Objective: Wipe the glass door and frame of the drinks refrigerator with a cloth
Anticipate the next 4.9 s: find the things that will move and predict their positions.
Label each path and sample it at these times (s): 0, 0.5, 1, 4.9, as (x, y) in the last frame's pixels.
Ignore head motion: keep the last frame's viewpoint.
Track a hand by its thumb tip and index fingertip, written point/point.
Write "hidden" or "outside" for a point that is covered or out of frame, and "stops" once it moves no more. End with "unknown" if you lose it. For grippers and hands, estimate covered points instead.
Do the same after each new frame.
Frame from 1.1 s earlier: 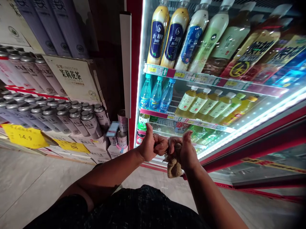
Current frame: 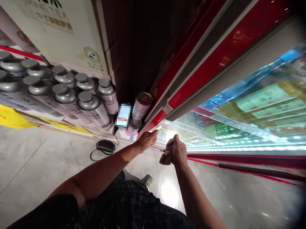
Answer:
beige cleaning cloth: (167, 155) (168, 165) (157, 158) (141, 139)
left hand: (159, 129)/(150, 143) (162, 148)/(157, 148) (146, 145)/(145, 150) unknown
right hand: (177, 132)/(168, 146) (172, 151)/(166, 156) (159, 156)/(160, 154) (142, 141)/(138, 139)

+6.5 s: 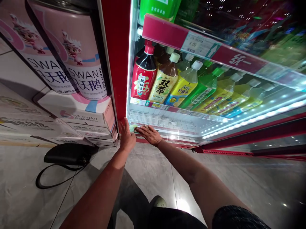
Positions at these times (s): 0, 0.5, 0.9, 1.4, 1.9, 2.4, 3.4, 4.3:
beige cleaning cloth: (139, 130) (147, 132) (151, 134) (154, 133) (157, 133) (163, 133) hidden (176, 136)
left hand: (133, 132)/(125, 118) (136, 136)/(133, 120) (138, 137)/(133, 119) (140, 138)/(136, 121) (142, 137)/(137, 121) (144, 137)/(137, 121) (148, 136)/(137, 120) (149, 136)/(137, 121)
right hand: (143, 134)/(135, 130) (150, 135)/(143, 132) (152, 138)/(147, 134) (155, 138)/(151, 134) (160, 138)/(156, 134) (166, 139)/(162, 135) unknown

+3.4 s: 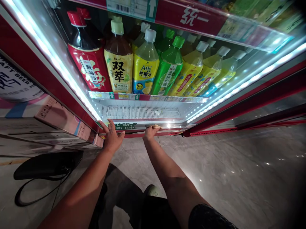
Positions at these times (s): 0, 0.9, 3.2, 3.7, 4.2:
beige cleaning cloth: hidden (159, 125) (187, 125) (193, 122) (197, 120)
left hand: (124, 132)/(109, 117) (124, 132)/(109, 118) (127, 136)/(122, 119) stops

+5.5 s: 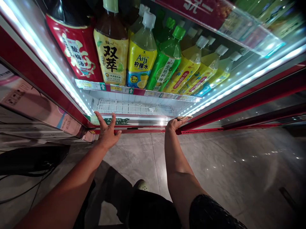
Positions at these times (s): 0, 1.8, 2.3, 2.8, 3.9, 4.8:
beige cleaning cloth: (181, 118) (163, 120) (158, 119) (153, 117) hidden (133, 113)
left hand: (120, 131)/(114, 112) (120, 132)/(115, 114) (119, 132)/(115, 116) (113, 130)/(108, 114) (107, 127)/(98, 111) (105, 127)/(94, 109)
right hand: (177, 120)/(188, 117) (157, 119)/(172, 118) unknown

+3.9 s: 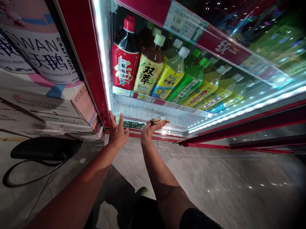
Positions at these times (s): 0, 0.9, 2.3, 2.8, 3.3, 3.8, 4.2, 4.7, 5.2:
beige cleaning cloth: hidden (147, 119) (123, 112) (117, 112) (110, 109) (97, 98) (99, 94) (101, 91) (122, 98)
left hand: (126, 129)/(121, 113) (124, 128)/(119, 112) (118, 123)/(111, 108) (114, 124)/(106, 107) (109, 120)/(99, 105) (107, 116)/(95, 101) (109, 119)/(102, 101) (113, 119)/(105, 99) (114, 118)/(107, 99)

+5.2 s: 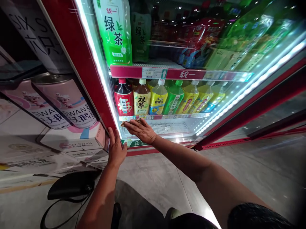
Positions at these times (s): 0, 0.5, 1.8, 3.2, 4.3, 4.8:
beige cleaning cloth: (128, 124) (136, 129) (158, 131) (174, 129) (181, 128) (188, 131)
left hand: (125, 142)/(118, 128) (127, 142)/(119, 128) (130, 142)/(124, 128) (142, 134)/(122, 128) (142, 137)/(124, 126) (144, 134)/(124, 124)
right hand: (132, 133)/(124, 128) (138, 135)/(131, 131) (160, 135)/(153, 133) (176, 134)/(169, 132) (178, 131)/(191, 126) (186, 129)/(201, 128)

